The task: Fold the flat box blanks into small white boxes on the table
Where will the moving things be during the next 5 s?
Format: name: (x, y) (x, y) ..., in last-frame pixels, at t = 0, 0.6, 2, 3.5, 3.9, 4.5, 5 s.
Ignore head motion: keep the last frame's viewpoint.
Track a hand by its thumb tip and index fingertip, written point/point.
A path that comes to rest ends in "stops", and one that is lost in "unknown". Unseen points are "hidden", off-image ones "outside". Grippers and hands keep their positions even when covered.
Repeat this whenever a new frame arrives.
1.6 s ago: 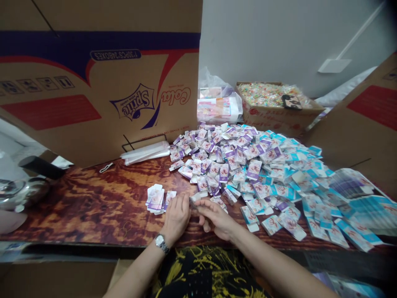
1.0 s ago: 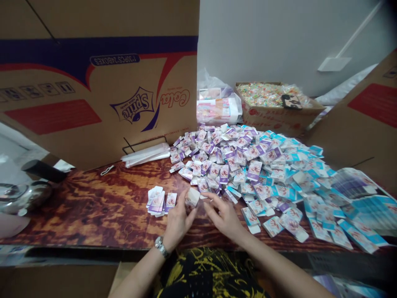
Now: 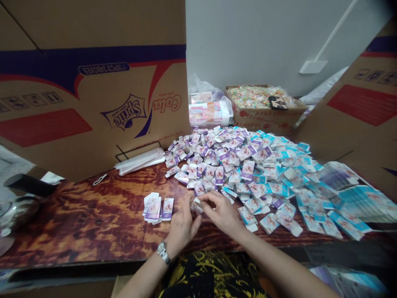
small purple-white box: (167, 209) (167, 209) (192, 198) hidden hidden hidden hidden
left hand: (197, 214)/(192, 194) (194, 213)/(189, 192) (191, 208)/(190, 194) (184, 219)/(180, 203) (186, 219)/(184, 208) (183, 217)/(177, 197) (186, 223)/(176, 203)
right hand: (203, 203)/(197, 202) (200, 210)/(191, 202) (196, 196)/(193, 188) (187, 216)/(184, 210) (191, 208)/(186, 204) (188, 214)/(179, 211) (203, 188)/(203, 180)

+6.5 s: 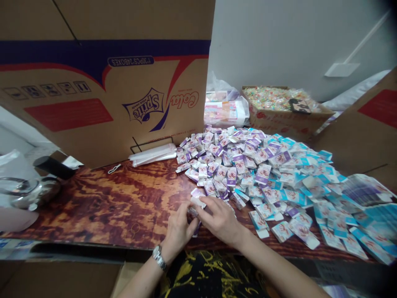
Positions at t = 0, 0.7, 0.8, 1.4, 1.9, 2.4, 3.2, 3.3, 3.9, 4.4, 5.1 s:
small purple-white box: hidden hidden hidden (195, 214) (194, 213) (197, 210) (198, 208) (223, 171) hidden hidden hidden
left hand: (194, 216)/(194, 203) (194, 214)/(190, 192) (195, 214)/(189, 192) (194, 225)/(191, 210) (194, 220)/(192, 206) (197, 220)/(197, 207) (199, 218)/(189, 195) (198, 220)/(187, 196) (192, 227)/(188, 209) (195, 218)/(190, 202) (192, 218)/(189, 196)
right hand: (202, 216)/(193, 208) (199, 213)/(190, 206) (198, 212)/(192, 206) (200, 221)/(196, 213) (199, 212)/(196, 206) (203, 204)/(198, 202) (209, 197)/(206, 187) (227, 180)/(224, 172) (196, 217)/(194, 217) (202, 214)/(196, 209) (197, 216)/(189, 209)

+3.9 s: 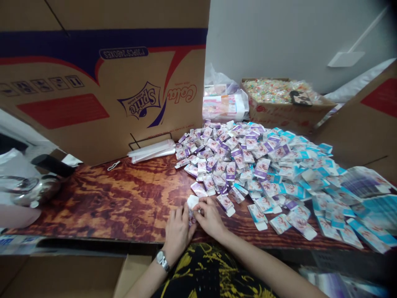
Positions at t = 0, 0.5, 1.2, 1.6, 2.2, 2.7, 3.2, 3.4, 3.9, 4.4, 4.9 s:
left hand: (192, 220)/(188, 204) (194, 211)/(189, 197) (191, 211)/(188, 190) (194, 217)/(185, 198) (191, 217)/(188, 201) (195, 212)/(191, 201) (192, 211)/(188, 192) (195, 211)/(187, 190) (193, 219)/(188, 205) (191, 213)/(188, 200) (194, 214)/(192, 199)
right hand: (196, 211)/(193, 211) (201, 207)/(195, 203) (196, 210)/(188, 203) (217, 183)/(216, 174) (194, 208)/(192, 209) (201, 200)/(195, 197) (196, 209)/(187, 204) (200, 202)/(195, 194) (197, 215)/(195, 208) (196, 207)/(193, 200) (197, 200)/(194, 198)

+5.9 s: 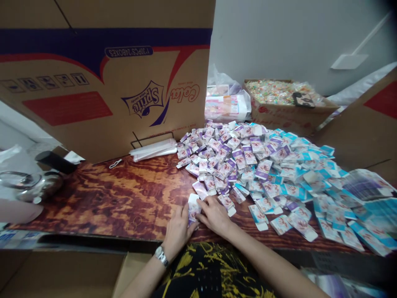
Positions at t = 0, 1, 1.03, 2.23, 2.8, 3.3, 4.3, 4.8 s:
left hand: (195, 221)/(189, 205) (196, 214)/(193, 203) (197, 214)/(194, 203) (195, 221)/(186, 202) (191, 217)/(190, 200) (195, 213)/(194, 201) (194, 217)/(188, 202) (192, 214)/(189, 198)
right hand: (198, 212)/(197, 202) (203, 198)/(196, 197) (202, 196)/(197, 197) (204, 200)/(202, 192) (194, 206)/(192, 206) (202, 200)/(196, 197) (203, 203)/(201, 194) (195, 205)/(193, 204)

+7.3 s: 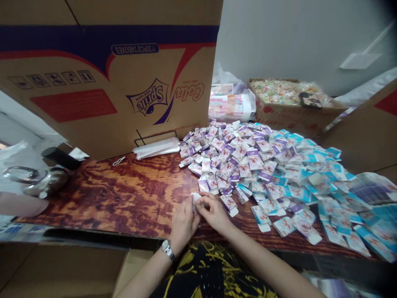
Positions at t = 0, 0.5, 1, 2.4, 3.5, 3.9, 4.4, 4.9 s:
small purple-white box: hidden hidden hidden hidden hidden hidden (197, 206) (198, 197)
left hand: (195, 213)/(194, 198) (200, 210)/(197, 200) (195, 207)/(194, 190) (194, 211)/(191, 192) (199, 209)/(192, 186) (201, 211)/(191, 188) (198, 218)/(192, 202) (200, 205)/(194, 190)
right hand: (198, 205)/(197, 205) (205, 197)/(200, 197) (200, 207)/(192, 198) (198, 205)/(195, 200) (203, 210)/(194, 203) (244, 172)/(239, 164) (201, 207)/(199, 204) (207, 200)/(202, 193)

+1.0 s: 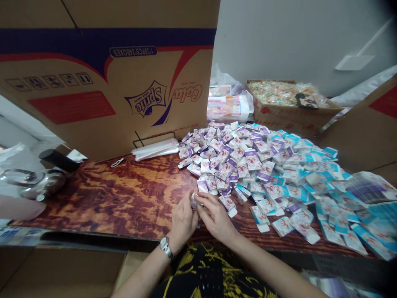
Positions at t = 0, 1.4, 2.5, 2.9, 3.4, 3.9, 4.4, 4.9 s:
small purple-white box: hidden hidden hidden hidden (196, 206) (197, 197) (202, 202) (210, 191)
left hand: (194, 207)/(192, 190) (193, 211)/(189, 192) (198, 210)/(191, 186) (200, 211)/(189, 188) (197, 218)/(191, 202) (199, 206)/(193, 190) (202, 211)/(197, 192) (202, 209)/(191, 186)
right hand: (199, 207)/(191, 199) (197, 206)/(194, 200) (201, 210)/(193, 203) (242, 172)/(237, 164) (200, 207)/(198, 204) (206, 200)/(201, 194) (206, 196)/(203, 196) (225, 182)/(219, 177)

